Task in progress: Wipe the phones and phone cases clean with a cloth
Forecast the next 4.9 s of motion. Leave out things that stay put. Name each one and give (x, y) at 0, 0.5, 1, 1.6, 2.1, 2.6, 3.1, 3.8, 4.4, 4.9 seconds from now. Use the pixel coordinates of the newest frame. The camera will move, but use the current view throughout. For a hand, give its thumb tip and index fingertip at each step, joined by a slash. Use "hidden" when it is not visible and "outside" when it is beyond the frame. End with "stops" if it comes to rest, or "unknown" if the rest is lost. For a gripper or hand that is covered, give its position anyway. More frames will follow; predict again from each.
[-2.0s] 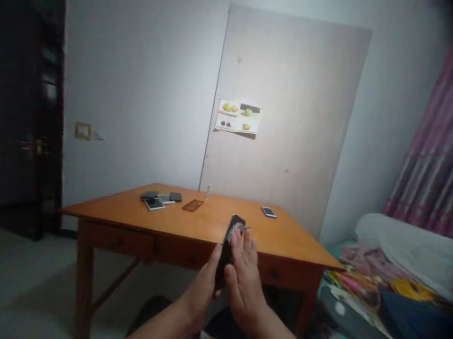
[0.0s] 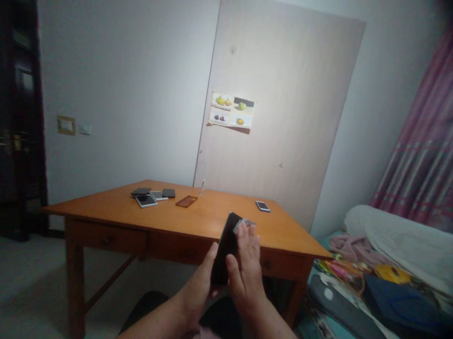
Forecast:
small white wiping cloth: (243, 224) (250, 224) (242, 234) (250, 227) (247, 229) (237, 237) (245, 222) (248, 221) (229, 233) (226, 238)
left hand: (217, 244)/(235, 255) (220, 246)/(239, 268) (221, 244)/(245, 257) (221, 247)/(245, 265) (221, 248)/(243, 264) (222, 252)/(242, 263) (222, 252)/(241, 266) (222, 247)/(240, 263) (217, 242)/(236, 249) (217, 243)/(237, 253)
right hand: (229, 261)/(240, 232) (236, 258)/(247, 231) (233, 268)/(241, 239) (237, 262)/(246, 234) (234, 265)/(244, 236) (226, 270)/(238, 238) (229, 262)/(241, 231) (233, 258)/(241, 231) (219, 277)/(224, 242) (219, 283)/(221, 247)

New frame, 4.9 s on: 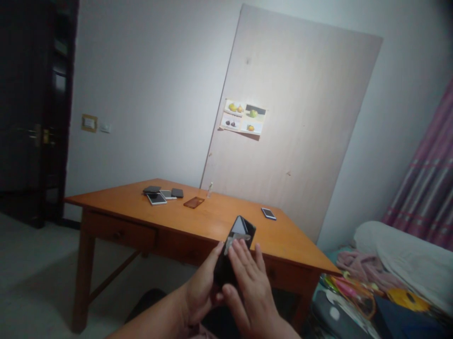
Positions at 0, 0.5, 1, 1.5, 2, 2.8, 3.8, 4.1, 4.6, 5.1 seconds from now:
teal smartphone: (232, 252) (231, 250) (232, 251) (234, 253) (235, 254) (235, 255) (237, 239) (234, 224) (229, 211) (221, 211)
small white wiping cloth: (235, 241) (226, 253) (228, 259) (241, 244) (250, 235) (251, 238) (235, 230) (239, 206) (231, 201) (240, 202)
right hand: (227, 286)/(231, 249) (221, 300)/(221, 260) (228, 307)/(225, 267) (240, 292)/(237, 256) (245, 284)/(243, 252) (246, 289)/(243, 256) (241, 249)/(231, 233) (242, 215)/(235, 208) (236, 202)/(233, 200) (242, 202)/(243, 204)

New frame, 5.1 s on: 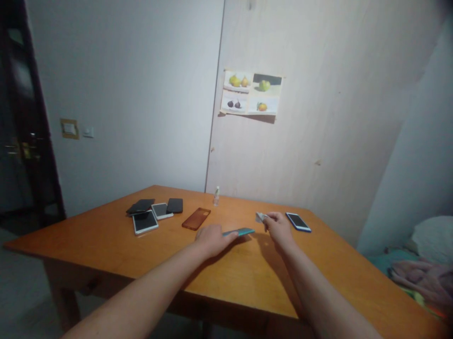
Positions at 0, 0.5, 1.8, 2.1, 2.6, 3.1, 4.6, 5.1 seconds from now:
small white wiping cloth: (261, 217) (249, 222) hidden (240, 230) (228, 233) (227, 231) (245, 236) (259, 235)
left hand: (238, 233)/(225, 239) (239, 242)/(226, 236) (227, 247)/(223, 238) (229, 248)/(225, 238) (230, 246)/(227, 234) (231, 247)/(228, 229) (229, 247)/(227, 238) (227, 246)/(227, 238)
right hand: (263, 217)/(265, 219) (252, 217)/(253, 220) (235, 238)/(232, 232) (238, 236)/(238, 228) (231, 239)/(229, 230) (230, 235)/(227, 230) (248, 239)/(244, 238) (261, 238)/(260, 236)

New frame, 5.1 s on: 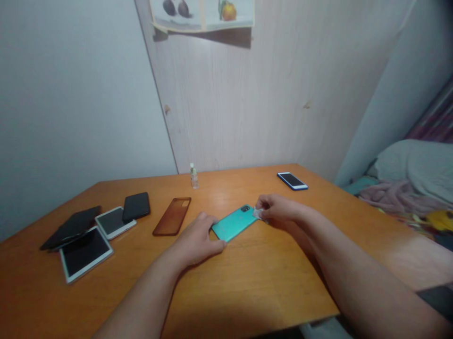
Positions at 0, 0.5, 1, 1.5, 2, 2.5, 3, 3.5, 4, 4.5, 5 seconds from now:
small white wiping cloth: (258, 213) (255, 216) (253, 220) (238, 229) (225, 231) (213, 226) (212, 224) (217, 220) (214, 225) (214, 222) (214, 215)
left hand: (223, 242)/(220, 230) (222, 242)/(221, 230) (223, 242)/(221, 229) (222, 242)/(221, 229) (225, 230)/(230, 227) (210, 220)/(214, 220) (209, 224)/(216, 223) (230, 234)/(222, 218) (230, 232)/(216, 214) (225, 226)/(217, 216) (212, 213)/(211, 218)
right hand: (260, 216)/(259, 212) (257, 219)/(255, 218) (251, 223)/(252, 222) (236, 230)/(239, 228) (233, 223)/(233, 222) (249, 228)/(241, 206) (236, 237)/(240, 218) (237, 236)/(241, 219) (237, 237)/(240, 220) (233, 237)/(240, 221) (231, 236)/(239, 221)

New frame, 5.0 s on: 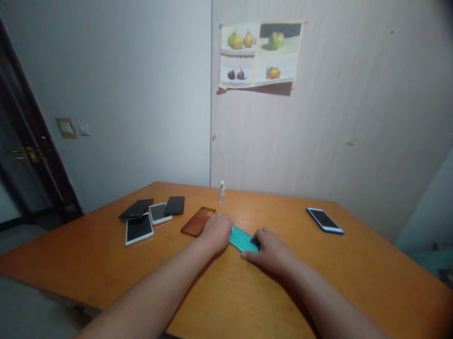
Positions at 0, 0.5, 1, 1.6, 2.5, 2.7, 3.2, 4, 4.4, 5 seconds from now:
teal smartphone: (242, 240) (244, 240) (245, 237) (245, 240) (244, 242) (239, 238) (241, 237) (241, 235) (241, 234) (238, 229)
small white wiping cloth: (232, 230) (240, 236) (243, 248) (245, 242) (248, 233) (231, 224) (233, 226) (231, 227) (235, 227) (252, 239)
left hand: (231, 228)/(229, 232) (238, 240)/(236, 246) (243, 242)/(243, 246) (248, 241)/(245, 230) (253, 249)/(249, 233) (246, 244)/(235, 226) (247, 251)/(238, 229) (247, 257)/(237, 230) (249, 259)/(241, 231) (255, 274)/(255, 239)

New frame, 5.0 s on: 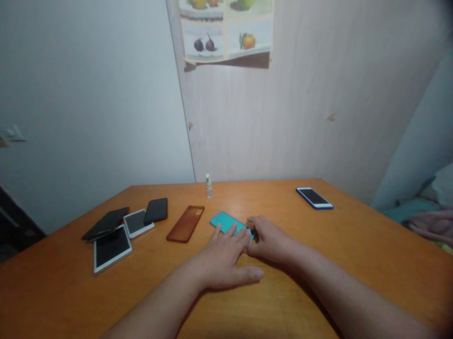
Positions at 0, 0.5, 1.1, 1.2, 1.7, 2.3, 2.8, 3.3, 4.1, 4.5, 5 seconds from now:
teal smartphone: (231, 224) (237, 228) (235, 229) (235, 229) (236, 229) (235, 229) (236, 229) (240, 227) (235, 231) (243, 234) (242, 235)
small white wiping cloth: (248, 233) (235, 227) (218, 219) (222, 219) (226, 220) (222, 218) (229, 221) (239, 231) (241, 232) (260, 222) (254, 224)
left hand: (256, 272)/(250, 232) (249, 255)/(240, 226) (239, 240)/(224, 218) (240, 244)/(226, 219) (241, 244)/(229, 220) (239, 237)/(228, 217) (241, 240)/(233, 219) (240, 241)/(239, 236) (234, 243)/(229, 229) (244, 252)/(232, 237) (248, 254)/(234, 237)
right hand: (247, 247)/(249, 233) (247, 248)/(250, 236) (247, 247)/(250, 236) (246, 247)/(249, 235) (247, 246)/(250, 236) (247, 246)/(250, 236) (250, 245)/(248, 232) (256, 227)/(250, 219) (245, 236)/(241, 233) (264, 223)/(259, 224) (255, 223)/(255, 227)

